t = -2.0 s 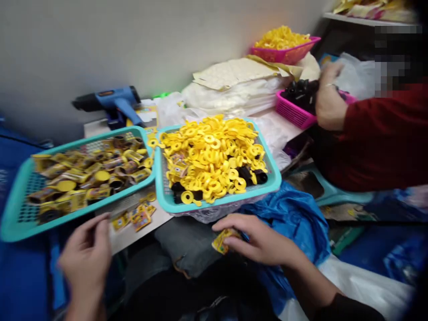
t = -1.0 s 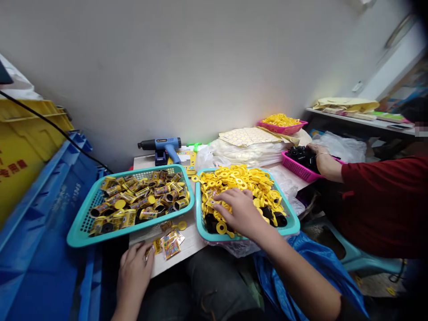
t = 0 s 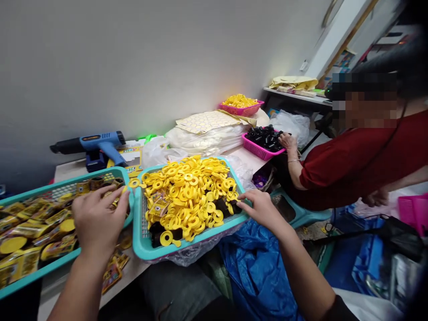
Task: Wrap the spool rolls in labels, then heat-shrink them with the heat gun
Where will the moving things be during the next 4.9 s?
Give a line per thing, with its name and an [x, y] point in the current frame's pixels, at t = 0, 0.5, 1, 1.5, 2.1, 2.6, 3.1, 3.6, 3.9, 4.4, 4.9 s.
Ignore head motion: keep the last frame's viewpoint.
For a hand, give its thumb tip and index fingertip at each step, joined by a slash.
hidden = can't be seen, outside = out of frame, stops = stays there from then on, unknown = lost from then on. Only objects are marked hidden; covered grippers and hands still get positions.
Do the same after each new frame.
yellow printed label sleeve: hidden hidden [225, 189] [215, 191] [233, 235] [216, 228] [215, 225] hidden hidden hidden [171, 225]
black spool with yellow cap: hidden hidden hidden hidden hidden hidden hidden hidden hidden [212, 193] [234, 251]
left hand: [135, 193]/[136, 192] [209, 210]/[216, 200] [218, 214]/[215, 205] [223, 193]/[211, 178] [227, 229]/[230, 230] [210, 224]/[214, 227] [210, 220]/[212, 226] [204, 221]/[209, 223] [205, 220]/[209, 222] [198, 204]/[207, 204] [172, 226]/[161, 206]
right hand: [238, 202]/[238, 202] [225, 197]/[223, 198] [230, 188]/[230, 190] [221, 190]/[220, 175] [223, 209]/[220, 208] [217, 209]/[219, 207] [216, 198]/[214, 196] [214, 200]/[212, 200] [210, 197]/[210, 198] [217, 198]/[216, 189] [228, 246]/[220, 248]

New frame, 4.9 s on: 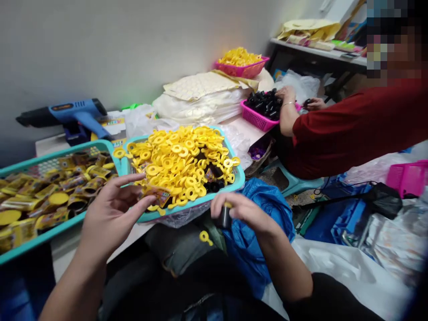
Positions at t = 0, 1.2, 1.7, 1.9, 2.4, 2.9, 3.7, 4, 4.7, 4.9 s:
yellow printed label sleeve: [157, 196] [141, 245] [114, 264] [114, 268] [105, 284] [112, 281] hidden hidden hidden hidden
black spool with yellow cap: [224, 217] [219, 226] [124, 243] [121, 260] [116, 278] [120, 274] hidden hidden hidden hidden
left hand: [158, 196]/[146, 178] [134, 240]/[133, 238] [99, 267]/[113, 254] [94, 271]/[107, 256] [124, 284]/[117, 266] [128, 277]/[126, 263] [77, 248]/[78, 245] [101, 238]/[102, 229] [177, 194]/[181, 196] [177, 195]/[182, 197]
right hand: [219, 213]/[211, 215] [209, 231]/[202, 226] [130, 252]/[130, 235] [130, 256]/[126, 244] [122, 267]/[115, 251] [127, 262]/[121, 249] [156, 256]/[152, 258] [206, 196]/[205, 185] [203, 191]/[197, 189] [201, 190]/[209, 187]

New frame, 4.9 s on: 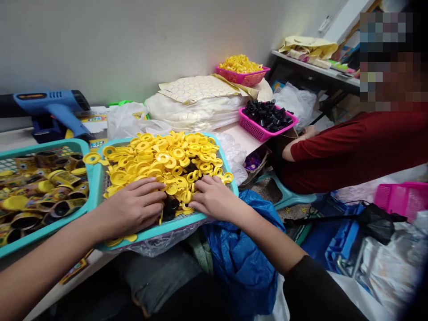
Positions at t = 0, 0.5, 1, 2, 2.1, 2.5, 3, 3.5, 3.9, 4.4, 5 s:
yellow plastic ring pieces: hidden hidden hidden [128, 312] [128, 312] [128, 312] outside outside outside hidden hidden
left hand: [158, 212]/[163, 214] [154, 213]/[158, 214] [158, 213]/[167, 207] [147, 210]/[156, 205] [145, 209]/[158, 204] [139, 207]/[159, 199] outside [45, 257]/[42, 249] [34, 267]/[55, 251] outside/[6, 250] outside
right hand: [188, 207]/[197, 203] [185, 201]/[187, 199] [176, 215]/[181, 210] [173, 212]/[179, 203] [174, 213]/[180, 204] [142, 282]/[145, 270] outside [130, 310]/[130, 317] outside [83, 263]/[73, 254] [119, 253]/[105, 257]

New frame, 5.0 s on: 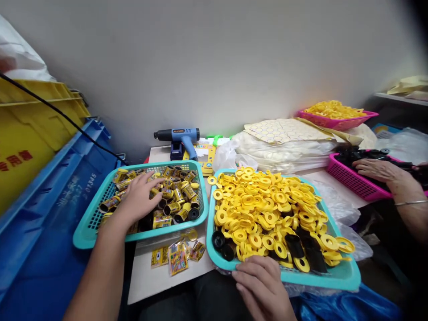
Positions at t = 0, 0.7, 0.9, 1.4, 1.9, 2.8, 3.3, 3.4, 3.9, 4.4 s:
left hand: [160, 192]/[162, 182] [230, 189]/[217, 171] [233, 198]/[230, 190] [239, 193]/[244, 188] [245, 197]/[245, 201] [233, 202]/[235, 203] [241, 195]/[244, 198] [239, 194]/[241, 197] [234, 202]/[240, 196] [236, 197]/[233, 198]
right hand: [244, 280]/[234, 277] [238, 203]/[234, 198] [255, 225]/[250, 214] [263, 224]/[257, 208] [263, 233]/[255, 219] [248, 197]/[245, 198] [255, 198]/[253, 195] [252, 197]/[247, 196] [256, 200]/[250, 197] [334, 233]/[315, 225]

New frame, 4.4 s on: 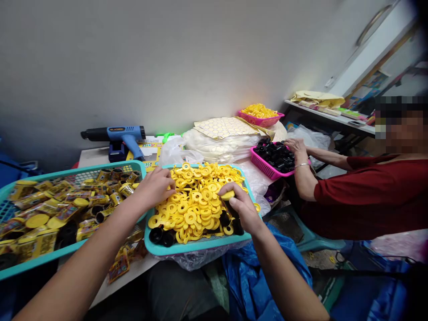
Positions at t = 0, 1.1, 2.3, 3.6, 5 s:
black spool with yellow cap: [229, 202] [169, 306] [142, 289] [152, 295] [120, 315]
yellow printed label sleeve: hidden [101, 268] [109, 291] [126, 306] outside
left hand: [176, 190]/[173, 191] [106, 263]/[108, 259] [115, 302]/[114, 275] [122, 304]/[124, 286] outside/[128, 300]
right hand: [228, 199]/[219, 197] [158, 300]/[163, 317] [113, 295]/[133, 301] [125, 296]/[140, 309] [128, 310]/[124, 293]

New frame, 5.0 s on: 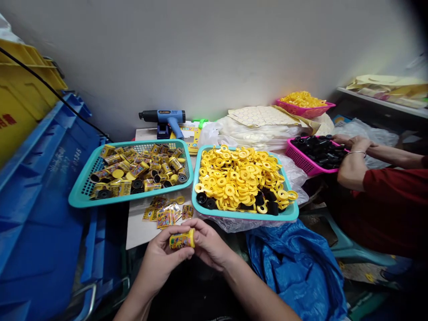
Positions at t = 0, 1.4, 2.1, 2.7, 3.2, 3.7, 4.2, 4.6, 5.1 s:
yellow printed label sleeve: hidden [221, 153] [205, 161] [204, 182] [186, 189] [185, 195] [191, 199] stops
left hand: [194, 248]/[187, 233] [206, 211]/[213, 198] [212, 156]/[203, 153] [207, 173]/[199, 173] [192, 182]/[183, 176] [188, 187]/[182, 182] [195, 192]/[193, 194] stops
right hand: [195, 235]/[185, 228] [223, 162]/[227, 163] [238, 152]/[235, 152] [239, 178]/[237, 179] [227, 174]/[224, 174] [223, 171]/[223, 172] [222, 175]/[220, 174] [225, 178]/[221, 172] [235, 173]/[227, 165]

